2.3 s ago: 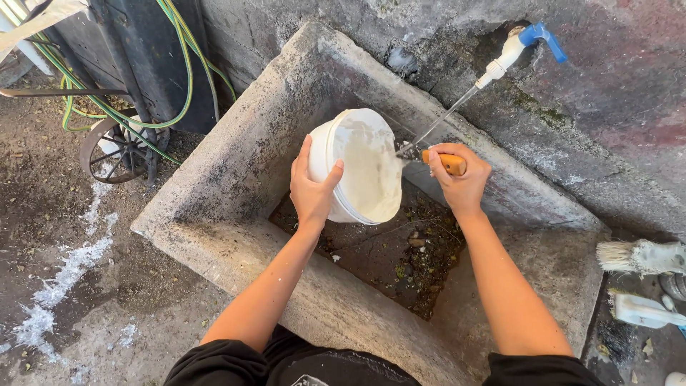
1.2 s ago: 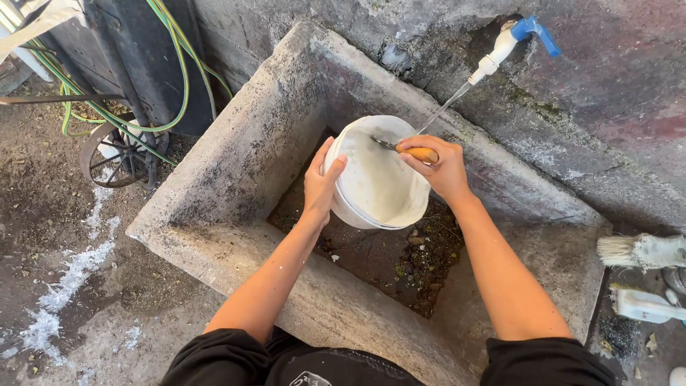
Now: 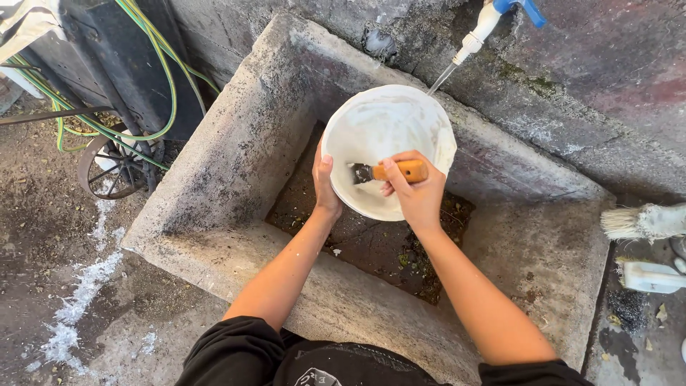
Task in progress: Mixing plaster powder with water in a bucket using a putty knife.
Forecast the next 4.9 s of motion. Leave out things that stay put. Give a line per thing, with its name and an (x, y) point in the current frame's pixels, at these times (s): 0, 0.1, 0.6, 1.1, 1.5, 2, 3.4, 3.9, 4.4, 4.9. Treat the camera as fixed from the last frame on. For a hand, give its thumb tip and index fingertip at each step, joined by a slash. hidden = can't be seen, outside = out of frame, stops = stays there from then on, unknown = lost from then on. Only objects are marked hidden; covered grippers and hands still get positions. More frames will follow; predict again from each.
white plastic bucket: (388, 152) (388, 155) (384, 158) (382, 160) (383, 159) (386, 157) (360, 137) (368, 146) (375, 156) (370, 162)
putty knife with orange handle: (388, 172) (383, 158) (432, 130) (355, 147) (338, 129) (340, 170) (411, 181) (426, 141) (410, 123) (497, 98)
left hand: (324, 159)/(327, 130) (327, 159)/(329, 129) (326, 159)/(331, 133) (316, 154)/(337, 145) (320, 153)/(338, 145) (311, 151)/(335, 141) (322, 151)/(306, 126) (320, 150)/(313, 133) (326, 150)/(323, 137) (312, 162)/(320, 154)
right hand: (387, 161)/(387, 164) (387, 148)/(388, 151) (442, 120)/(443, 124) (347, 154)/(342, 147) (331, 145)/(339, 136) (335, 188)/(344, 177) (417, 171)/(413, 177) (426, 131)/(426, 139) (419, 111)/(423, 112) (506, 56)/(509, 60)

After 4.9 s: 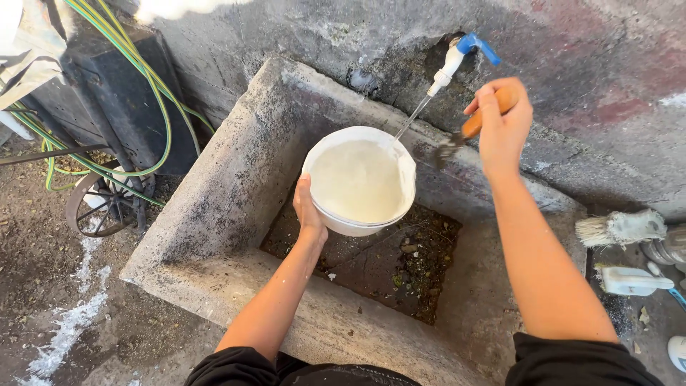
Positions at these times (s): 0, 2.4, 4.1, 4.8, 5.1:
white plastic bucket: (359, 180) outside (207, 322) (450, 194) (461, 193)
putty knife with orange handle: (475, 124) hidden (566, 225) (507, 239) (473, 194)
left hand: (305, 179)/(311, 172) outside outside/(151, 377) (444, 214)/(421, 158) (456, 207)/(437, 147)

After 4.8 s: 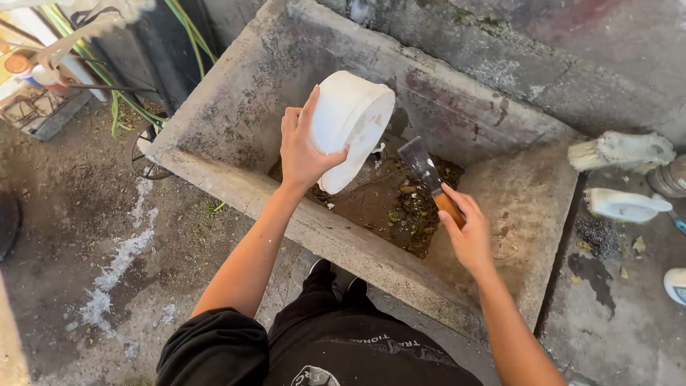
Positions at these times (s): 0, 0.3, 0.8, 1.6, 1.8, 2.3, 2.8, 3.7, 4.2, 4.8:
white plastic bucket: (352, 127) (363, 125) (359, 121) (357, 122) (355, 119) (363, 129) (362, 166) (357, 175) stops
putty knife with orange handle: (432, 182) (402, 139) (392, 138) (377, 156) (370, 177) (379, 175) (383, 192) (356, 206) (351, 208) (376, 187)
left hand: (349, 147)/(317, 89) (359, 140)/(335, 79) (356, 132)/(336, 74) (352, 129)/(330, 73) (350, 130)/(326, 77) (359, 147)/(338, 92) (362, 169)/(355, 127) (358, 178)/(353, 147) stops
right hand: (441, 209)/(443, 184) (414, 165)/(410, 146) (405, 166)/(400, 148) (392, 181)/(384, 164) (374, 196)/(373, 179) (386, 192)/(385, 184) (388, 204)/(391, 195) (360, 217)/(359, 216) (356, 215)/(355, 218) (387, 201)/(380, 191)

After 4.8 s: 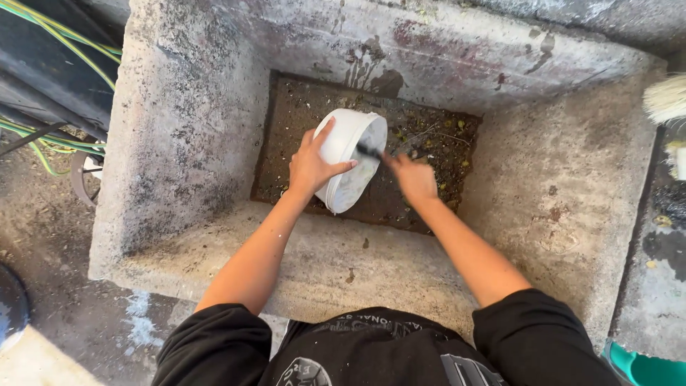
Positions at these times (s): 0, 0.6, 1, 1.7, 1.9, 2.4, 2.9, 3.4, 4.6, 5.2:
white plastic bucket: (350, 159) (350, 162) (346, 160) (344, 156) (344, 154) (345, 157) (334, 136) (336, 89) (344, 78) (355, 91)
putty knife with orange handle: (378, 155) (382, 140) (388, 124) (354, 188) (367, 163) (356, 192) (391, 142) outside hidden (381, 45)
left hand: (355, 166)/(333, 120) (350, 164)/(327, 122) (346, 164)/(325, 121) (345, 156)/(319, 118) (345, 157)/(320, 117) (347, 159)/(321, 116) (311, 121)/(289, 104) (262, 105)/(280, 91) (261, 99)/(300, 90) (280, 92)/(302, 97)
right hand: (397, 170)/(384, 159) (396, 150)/(386, 142) (406, 133)/(389, 125) (368, 197)/(362, 186) (383, 182)/(372, 172) (373, 204)/(363, 190) (409, 169)/(404, 144) outside outside (407, 56)/(410, 36)

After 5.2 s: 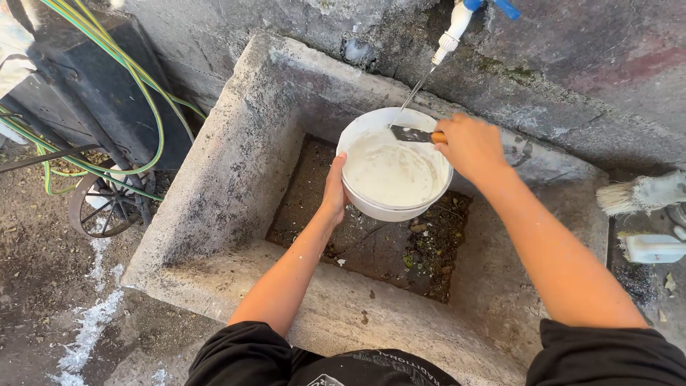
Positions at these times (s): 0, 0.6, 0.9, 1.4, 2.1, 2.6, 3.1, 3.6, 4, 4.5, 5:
white plastic bucket: (394, 164) (401, 178) (393, 167) (382, 158) (393, 166) (395, 175) (389, 178) (377, 160) (379, 166) (378, 165) (375, 157)
putty knife with orange handle: (422, 135) (375, 159) (384, 144) (403, 195) (370, 165) (385, 153) (385, 154) (389, 197) (389, 162) (376, 181) (400, 129)
left hand: (340, 154)/(350, 162) (350, 158)/(355, 163) (350, 156)/(347, 146) (360, 161)/(337, 134) (362, 161)/(346, 139) (367, 164)/(351, 142) (364, 167)/(351, 143) (363, 167)/(339, 130) (365, 166)/(342, 133) (367, 165)/(341, 133) (328, 148)/(325, 134)
right hand: (441, 145)/(444, 133) (399, 160)/(398, 155) (408, 150)/(407, 143) (416, 195)/(418, 198) (395, 172)/(391, 179) (398, 167)/(395, 173) (412, 168)/(410, 168) (400, 209)/(399, 203) (403, 174)/(403, 176) (394, 190)/(399, 191) (421, 131)/(420, 128)

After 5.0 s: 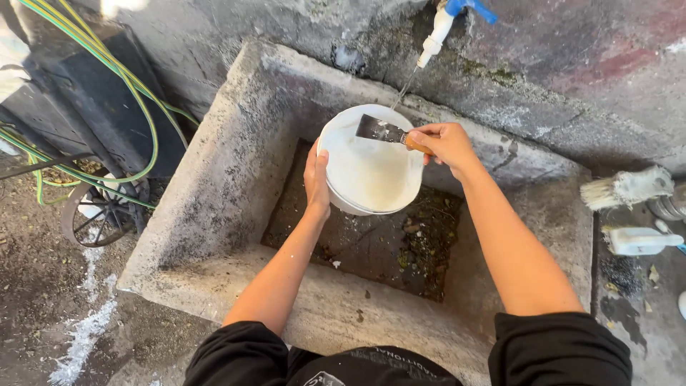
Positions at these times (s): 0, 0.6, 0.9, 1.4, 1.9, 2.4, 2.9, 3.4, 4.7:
white plastic bucket: (370, 160) (362, 159) (363, 160) (368, 164) (370, 165) (368, 156) (383, 177) (386, 188) (371, 160)
putty knife with orange handle: (393, 134) (398, 120) (382, 115) (401, 126) (394, 117) (462, 90) (507, 24) (502, 21) (470, 68)
blue tap handle: (473, 7) (473, 7) (473, 7) (473, 7) (473, 7) (473, 7) (435, 2) (438, 4) (449, 17)
left hand: (325, 150)/(322, 137) (312, 151)/(313, 146) (316, 149)/(317, 145) (323, 149)/(322, 146) (325, 151)/(324, 147) (312, 152)/(326, 151) (320, 158)/(344, 158) (326, 164)/(354, 168) (333, 155)/(324, 142)
right hand: (414, 136)/(413, 133) (405, 135)/(393, 123) (384, 118)/(384, 120) (382, 112)/(397, 136) (380, 119)/(380, 123) (452, 105)/(462, 110) (470, 24)/(482, 16) (464, 16)/(472, 8) (432, 95)/(466, 71)

